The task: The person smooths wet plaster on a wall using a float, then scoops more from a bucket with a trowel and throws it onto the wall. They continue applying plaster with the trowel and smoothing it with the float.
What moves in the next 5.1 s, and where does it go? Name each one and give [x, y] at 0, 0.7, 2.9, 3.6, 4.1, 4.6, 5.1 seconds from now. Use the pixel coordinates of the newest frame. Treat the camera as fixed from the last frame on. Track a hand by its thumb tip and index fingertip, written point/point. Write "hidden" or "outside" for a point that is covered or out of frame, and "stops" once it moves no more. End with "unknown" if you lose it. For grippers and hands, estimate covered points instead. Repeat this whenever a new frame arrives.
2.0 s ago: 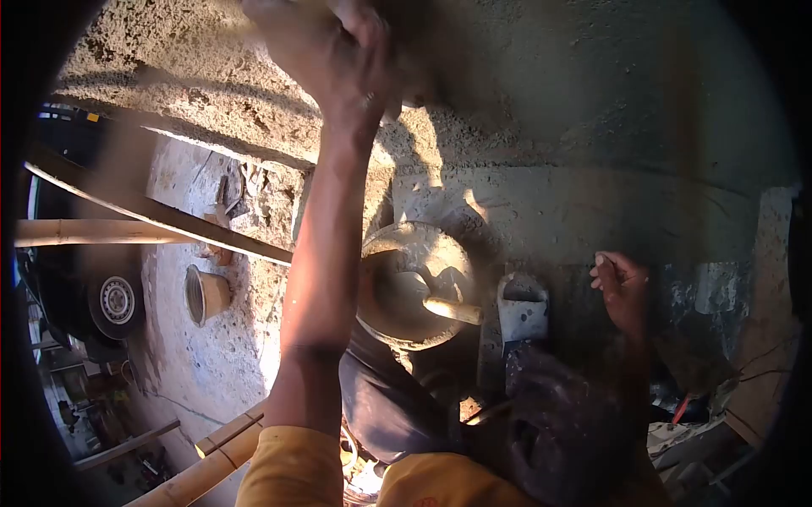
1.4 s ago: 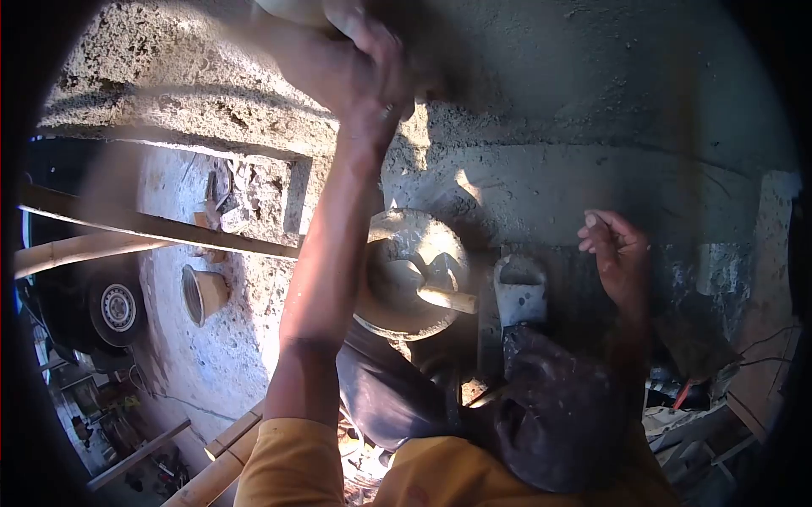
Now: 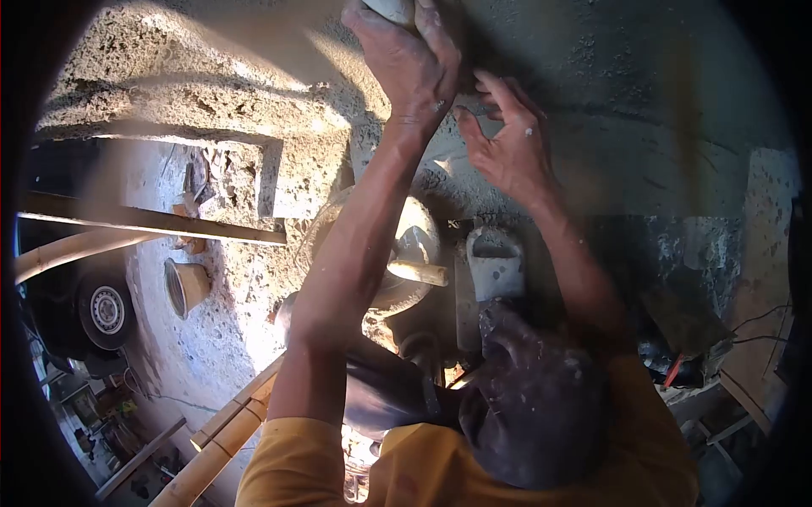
long plastering float with handle: [391, 9] [352, 70] hidden [663, 77] [673, 93] [705, 106] [645, 78]
left hand: outside [231, 168]/[235, 155] unknown
right hand: [465, 109]/[480, 80] outside unknown

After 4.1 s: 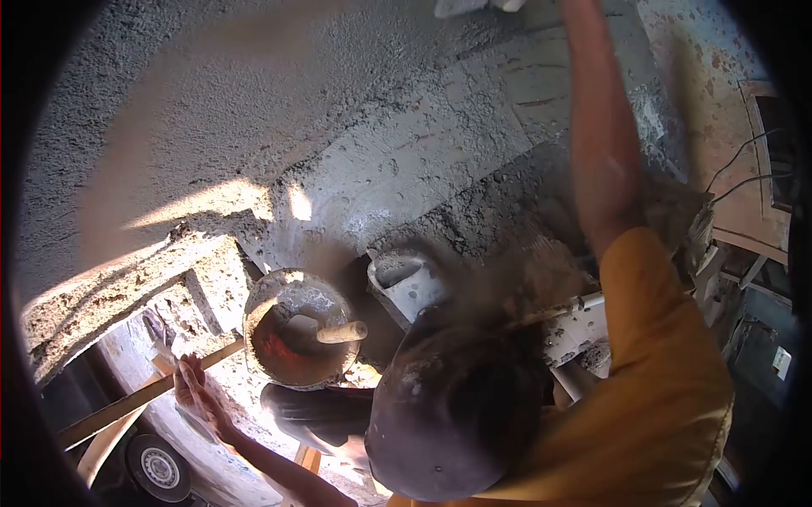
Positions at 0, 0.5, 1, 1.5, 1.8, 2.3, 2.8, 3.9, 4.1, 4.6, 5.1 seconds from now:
long plastering float with handle: [477, 5] outside [439, 10] [179, 132] [230, 69] outside [314, 2] [85, 353] [77, 408] [115, 395] [141, 327]
left hand: [180, 368]/[185, 360] [184, 393]/[183, 381] [184, 413]/[188, 403] [137, 355]/[138, 336] [124, 328]/[125, 307] [198, 413]/[202, 405] [268, 441]/[267, 425] [311, 506]/[316, 502] outside outside outside
right hand: outside outside [430, 5]/outside [221, 149]/[222, 127] [294, 83]/[302, 63] outside [298, 66]/[314, 39] [129, 372]/[114, 355] [107, 415]/[99, 404] [138, 410]/[128, 394] [156, 349]/[159, 329]

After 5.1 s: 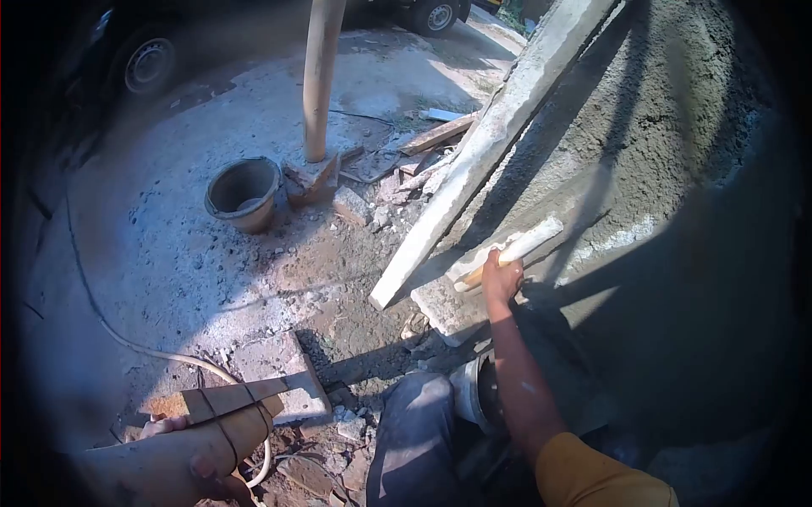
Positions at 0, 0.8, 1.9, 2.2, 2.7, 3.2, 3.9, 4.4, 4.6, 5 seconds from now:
mortar-coated orange bucket: [480, 393] [480, 393] [480, 393] [480, 393] [480, 393] [480, 393] [557, 414] [673, 434] [730, 414] [637, 460]
pointed trowel with wooden handle: [497, 404] [497, 404] [497, 404] [497, 404] [532, 381] [618, 395] [606, 400] [636, 464] [731, 439] hidden
left hand: [152, 425]/[137, 411] [226, 389]/[194, 374] [424, 343]/[368, 319] [266, 413]/[206, 382] [236, 432]/[191, 430] [506, 415]/[482, 416] [565, 434]/[553, 437] [701, 456]/[675, 449] unknown
right hand: [495, 249]/[507, 259] [549, 334]/[542, 333] [614, 423]/[590, 440] [586, 407]/[582, 401] [539, 409]/[534, 403] [619, 420]/[615, 420] [614, 432]/[610, 424] [643, 486]/[628, 488] unknown

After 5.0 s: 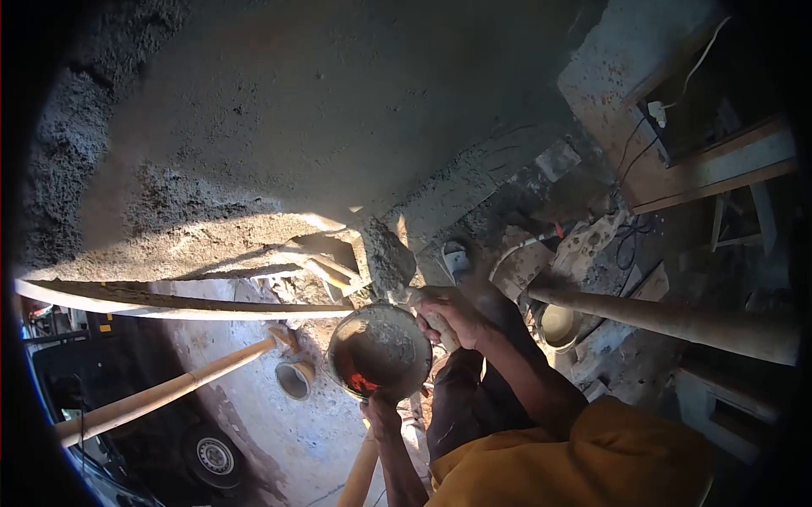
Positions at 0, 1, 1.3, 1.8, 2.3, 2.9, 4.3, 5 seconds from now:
mortar-coated orange bucket: [379, 354] [374, 372] [359, 355] [331, 384] [343, 381] [360, 387] [388, 248] [514, 101]
pointed trowel with wooden handle: [398, 279] [382, 309] [483, 227] [486, 195] [369, 357] [344, 371] hidden [533, 129]
left hand: [389, 394]/[390, 392] [378, 406]/[380, 404] [354, 388]/[366, 385] [346, 418]/[348, 414] [345, 413]/[352, 406] [380, 421]/[365, 418] [434, 204]/[426, 214] [492, 110]/[482, 124]
right hand: [421, 306]/[419, 309] [405, 339]/[416, 331] [489, 260]/[501, 258] [501, 221]/[505, 209] [389, 379]/[394, 372] [378, 406]/[373, 402] outside [541, 140]/[543, 151]

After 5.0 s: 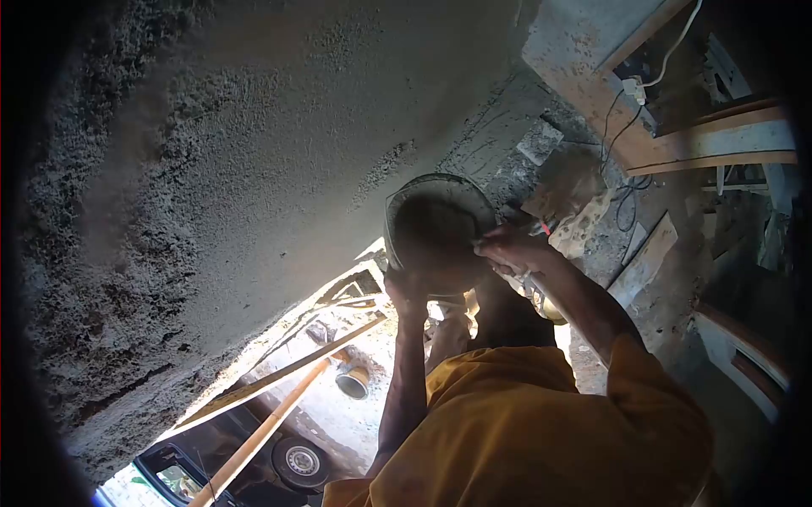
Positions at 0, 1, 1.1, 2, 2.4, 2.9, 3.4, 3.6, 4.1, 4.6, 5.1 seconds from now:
mortar-coated orange bucket: [440, 233] [355, 303] [360, 293] [491, 187] [432, 235] [411, 266] [481, 214] [477, 202] [416, 249] [390, 285] [440, 260]
pointed trowel with wooden handle: [467, 238] outside hidden [527, 168] [624, 118] [613, 29] [485, 225] [499, 201] [605, 138] [354, 238] [460, 276]
left hand: [417, 265]/[417, 265] [353, 327]/[356, 332] [353, 321]/[356, 326] [464, 211]/[468, 222] [413, 272]/[411, 262] [401, 298]/[397, 291] [454, 236]/[451, 242] [455, 227]/[452, 235] [398, 280]/[397, 268] [372, 316]/[371, 317] [413, 281]/[410, 280]
right hand: [475, 249]/[479, 254] outside outside [544, 210]/[542, 218] [610, 136]/[603, 136] [574, 41]/[577, 35] [501, 244]/[502, 242] [515, 230]/[512, 235] [579, 175]/[577, 167] [390, 279]/[386, 264] [469, 290]/[472, 293]

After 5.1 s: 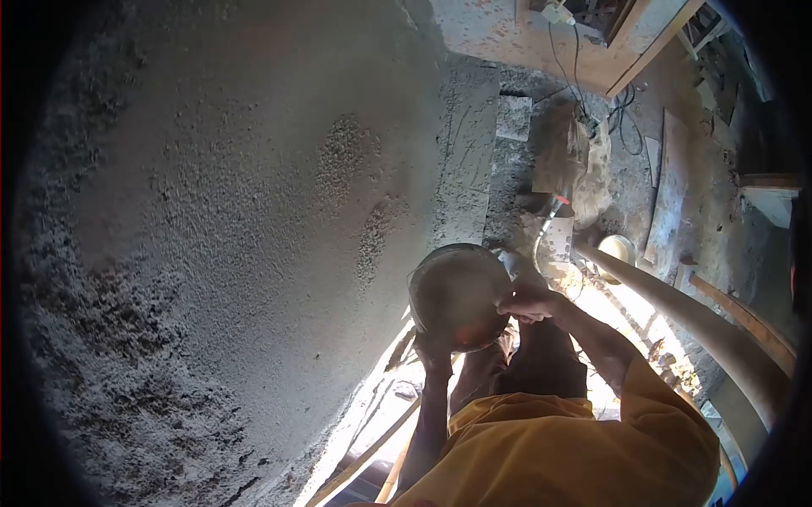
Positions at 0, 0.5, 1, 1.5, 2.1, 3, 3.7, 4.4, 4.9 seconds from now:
mortar-coated orange bucket: [461, 297] [453, 262] [451, 285] [456, 247] [435, 257] [416, 333] [455, 265] [419, 322] [418, 320]
pointed trowel with wooden handle: [485, 304] [532, 95] [399, 67] [469, 238] [454, 243] [335, 158] [488, 277] outside outside
left hand: [443, 328]/[441, 328] [443, 306]/[440, 298] [443, 317]/[440, 314] [435, 279]/[435, 284] [420, 309]/[429, 309] [418, 356]/[420, 357] [431, 304]/[422, 291] [426, 362]/[422, 364] [413, 354]/[417, 367]
right hand: [499, 314]/[504, 315] [545, 135]/[537, 138] [416, 113]/[414, 99] [493, 260]/[486, 245] [483, 272]/[483, 283] [405, 227]/[382, 189] [506, 281]/[507, 288] outside [344, 81]/[326, 40]

